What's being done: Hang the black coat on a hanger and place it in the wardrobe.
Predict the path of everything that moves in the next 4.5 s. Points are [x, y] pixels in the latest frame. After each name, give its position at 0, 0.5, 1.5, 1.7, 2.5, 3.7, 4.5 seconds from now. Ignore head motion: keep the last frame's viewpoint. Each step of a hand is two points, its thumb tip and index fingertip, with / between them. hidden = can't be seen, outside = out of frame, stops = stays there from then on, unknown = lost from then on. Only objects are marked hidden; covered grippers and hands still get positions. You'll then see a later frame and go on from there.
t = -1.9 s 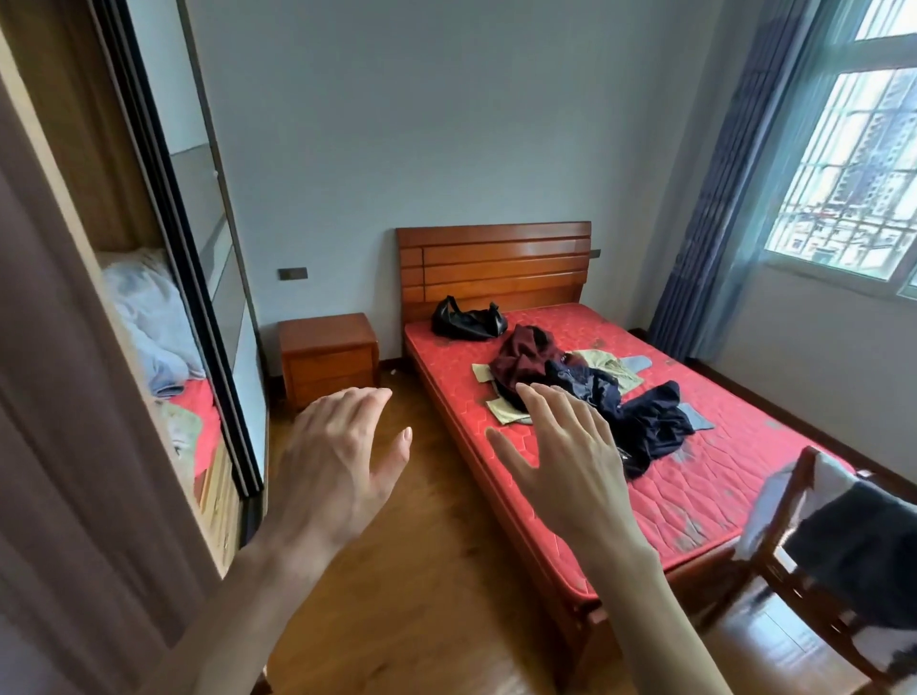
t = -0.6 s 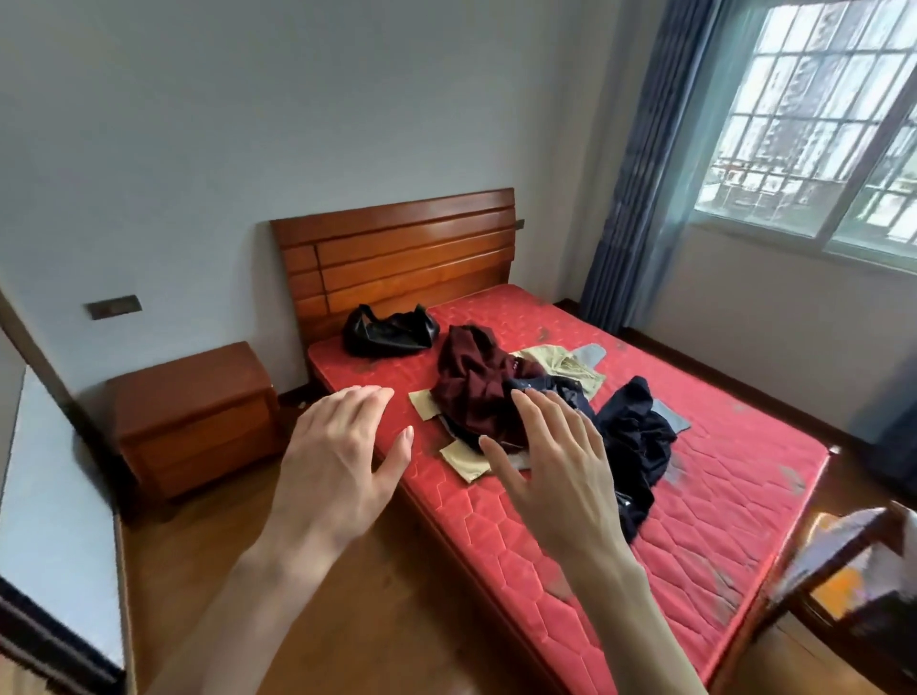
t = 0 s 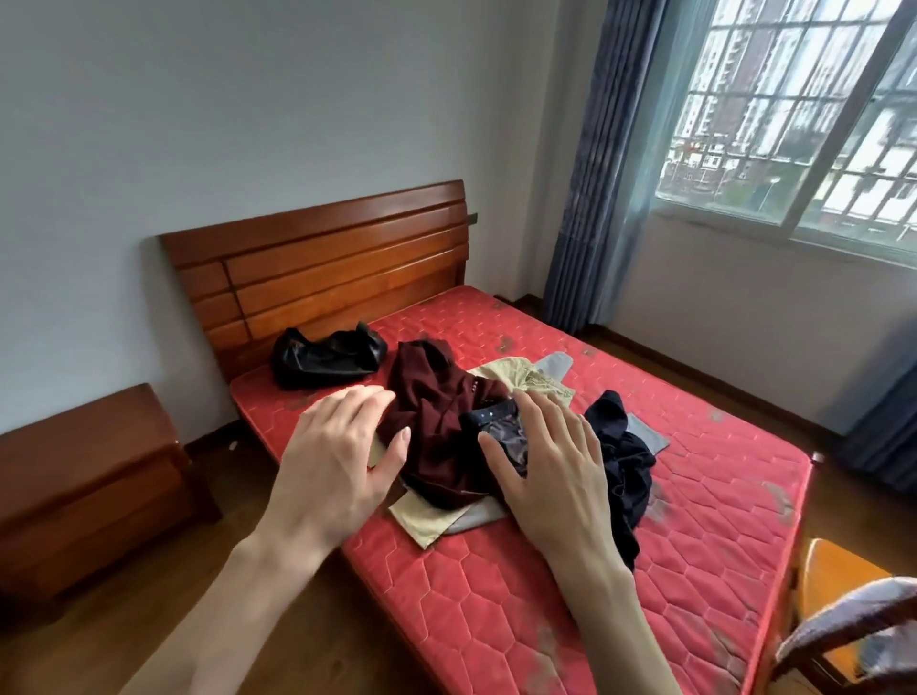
black coat: [609, 451] [609, 451] [609, 451] [609, 451] [609, 451] [576, 399] [621, 362]
left hand: [404, 431]/[387, 399] [478, 367]/[469, 354] [538, 372]/[542, 367] [546, 395]/[552, 389] [600, 504]/[612, 501] [594, 311]/[584, 319] [604, 247]/[619, 217]
right hand: [487, 434]/[520, 389] [567, 385]/[597, 363] [594, 395]/[617, 385] [597, 429]/[617, 417] [609, 543]/[645, 548] [623, 385]/[633, 390] [642, 231]/[637, 226]

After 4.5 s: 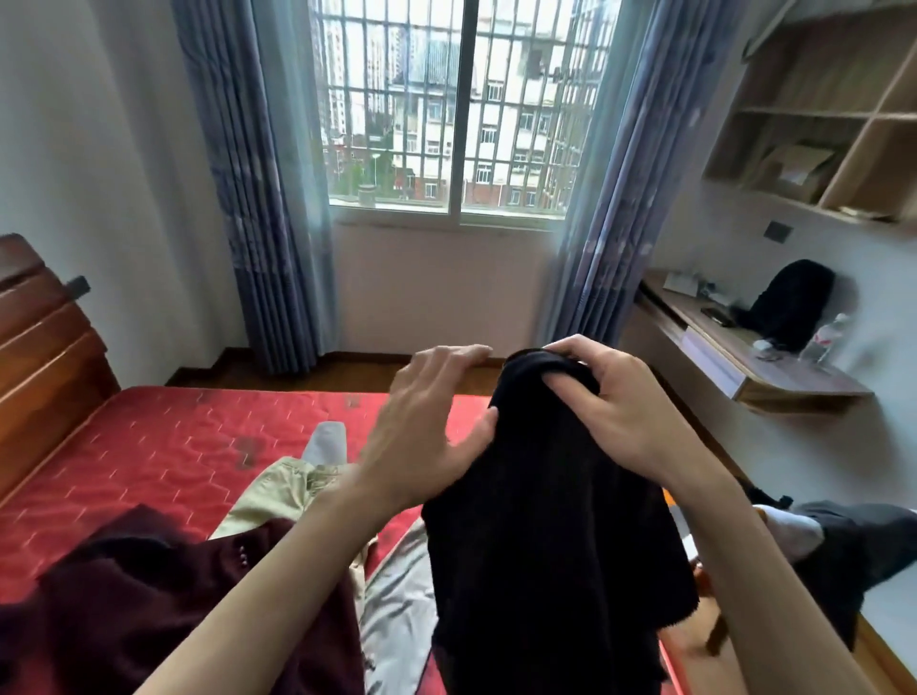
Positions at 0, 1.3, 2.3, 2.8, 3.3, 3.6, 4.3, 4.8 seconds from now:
black coat: [552, 537] [503, 570] [489, 564] [561, 623] outside hidden hidden hidden
left hand: [486, 408]/[482, 347] [523, 402]/[521, 391] [416, 425]/[405, 429] [541, 487]/[515, 469] [915, 655]/[837, 647] outside unknown
right hand: [544, 370]/[531, 364] [565, 452]/[557, 434] [616, 392]/[616, 390] [775, 469]/[788, 471] outside unknown

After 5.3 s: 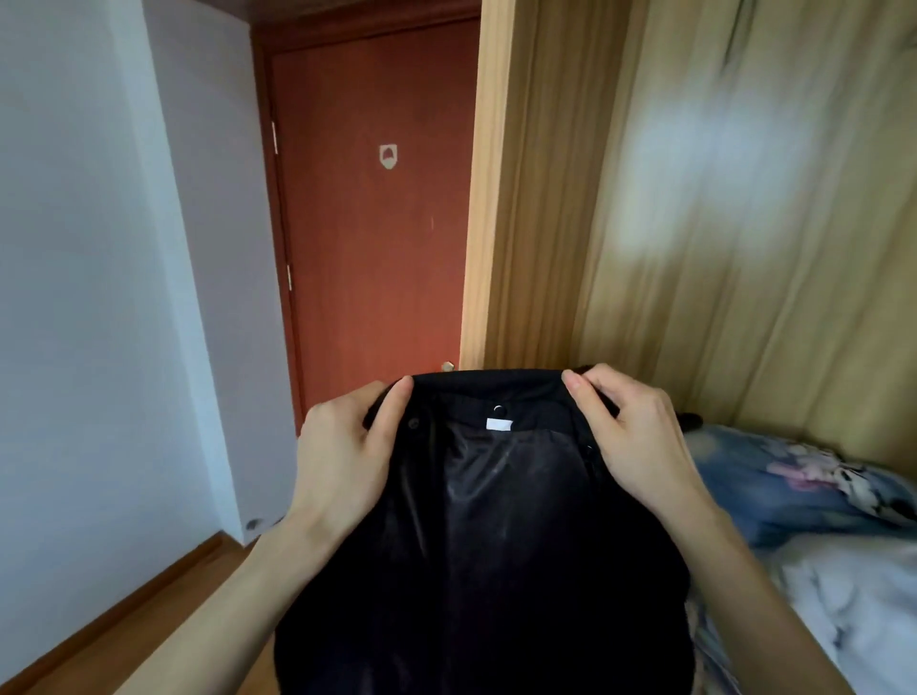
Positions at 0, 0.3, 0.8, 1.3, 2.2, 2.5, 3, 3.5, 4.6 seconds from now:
black coat: [487, 545] [530, 464] [608, 363] [630, 309] [643, 247] [640, 257] [620, 261] [624, 337] [571, 490]
blue wire hanger: [736, 32] [736, 32] [736, 32] [736, 32] outside outside outside [695, 249] [836, 447]
left hand: [405, 379]/[380, 436] [463, 325]/[440, 373] [576, 205]/[547, 261] [652, 129]/[610, 182] [647, 165]/[624, 211] [644, 179]/[616, 225] [627, 211]/[590, 249] [628, 254]/[593, 287] [659, 309]/[607, 342]
right hand: [567, 378]/[579, 413] [626, 321]/[639, 359] [734, 249]/[739, 298] [768, 179]/[749, 190] outside outside [780, 11]/[770, 32] [706, 200]/[690, 230] [817, 395]/[845, 443]

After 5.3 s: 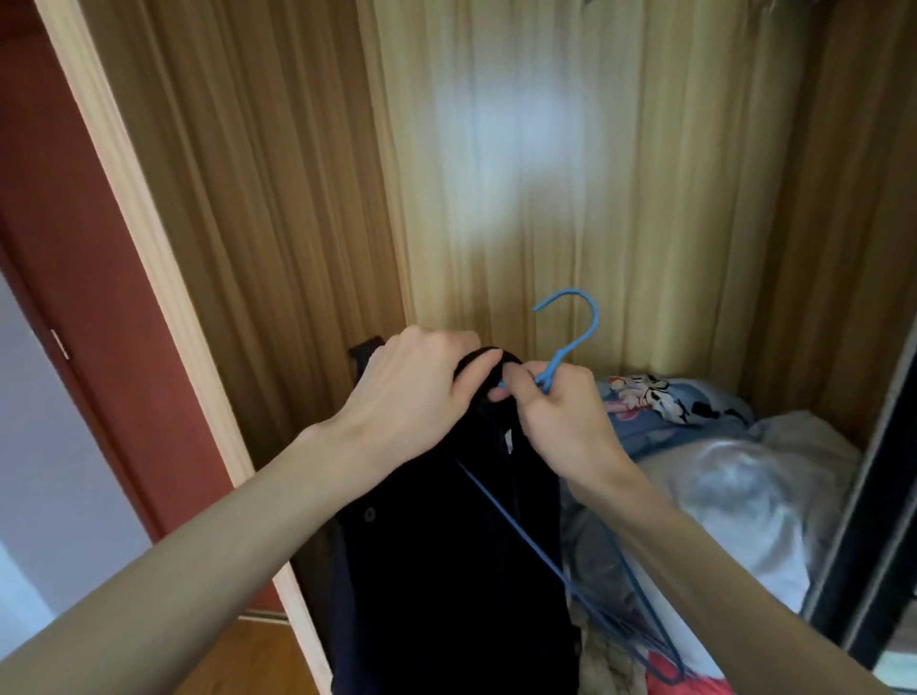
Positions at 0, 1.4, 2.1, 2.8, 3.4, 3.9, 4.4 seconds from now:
black coat: [451, 552] [439, 567] [471, 564] [492, 541] [497, 516] [522, 532] [536, 543]
blue wire hanger: [552, 466] [463, 408] [423, 415] [464, 345] [494, 326] [464, 359] [528, 356]
left hand: [497, 345]/[470, 377] [401, 365]/[380, 367] [365, 388]/[327, 401] [397, 316]/[370, 325] [374, 322]/[353, 288] [447, 315]/[412, 347] [524, 308]/[490, 331]
right hand: [511, 365]/[494, 395] [540, 482]/[539, 473] [568, 377]/[587, 387] [584, 349]/[586, 307] [590, 327]/[627, 352] [632, 334]/[638, 359] [576, 329]/[571, 333]

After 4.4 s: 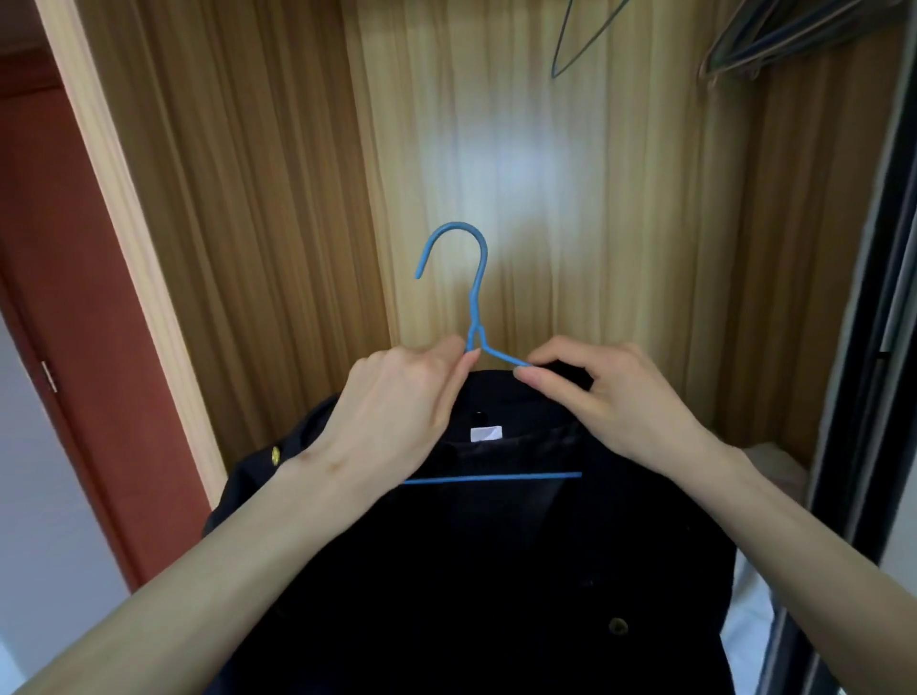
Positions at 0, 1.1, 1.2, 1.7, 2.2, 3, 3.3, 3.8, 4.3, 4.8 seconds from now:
black coat: [487, 566] [505, 544] [508, 536] [511, 454] [512, 285] [499, 170] [490, 176] [488, 191] [461, 234] [453, 276]
blue wire hanger: [480, 394] [470, 368] [465, 368] [475, 273] [449, 75] outside outside [392, 15] [385, 13] [385, 13]
left hand: [478, 352]/[452, 370] [416, 350]/[383, 374] [406, 349]/[381, 374] [425, 249]/[390, 286] [407, 45]/[386, 93] [391, 40]/[382, 21] [370, 29]/[364, 34] [369, 43]/[367, 57] [376, 76]/[382, 84] [375, 278]/[378, 251]
right hand: [524, 370]/[525, 373] [532, 330]/[541, 344] [527, 331]/[541, 342] [517, 249]/[550, 268] [481, 10]/[509, 32] outside outside outside [410, 44]/outside [435, 244]/[455, 180]

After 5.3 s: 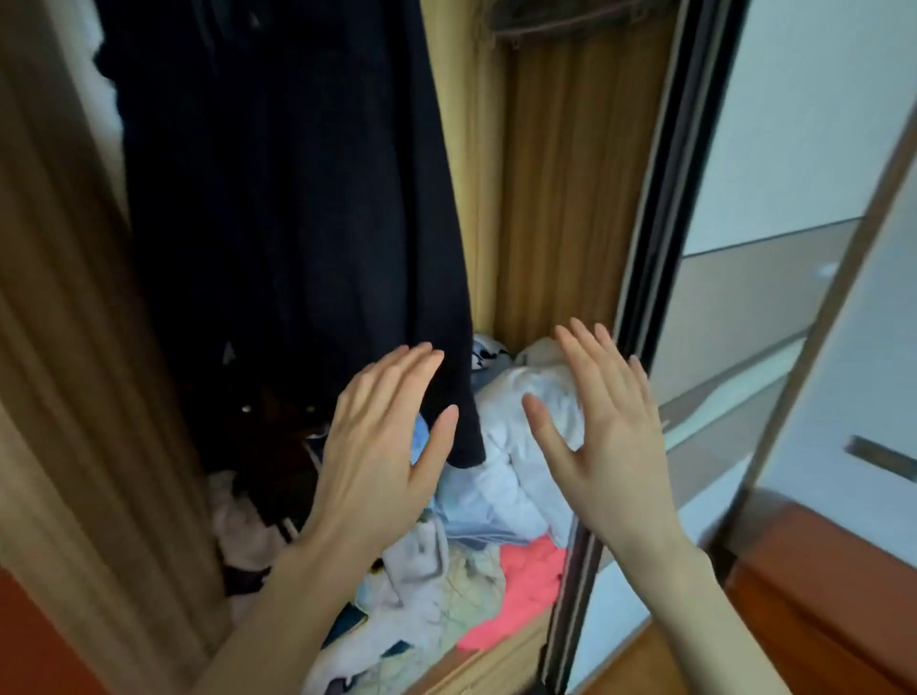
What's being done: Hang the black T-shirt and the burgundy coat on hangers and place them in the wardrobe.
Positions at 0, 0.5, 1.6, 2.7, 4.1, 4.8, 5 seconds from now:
left hand: [446, 403]/[435, 352] [850, 600]/[826, 528] unknown
right hand: [534, 397]/[563, 334] outside unknown

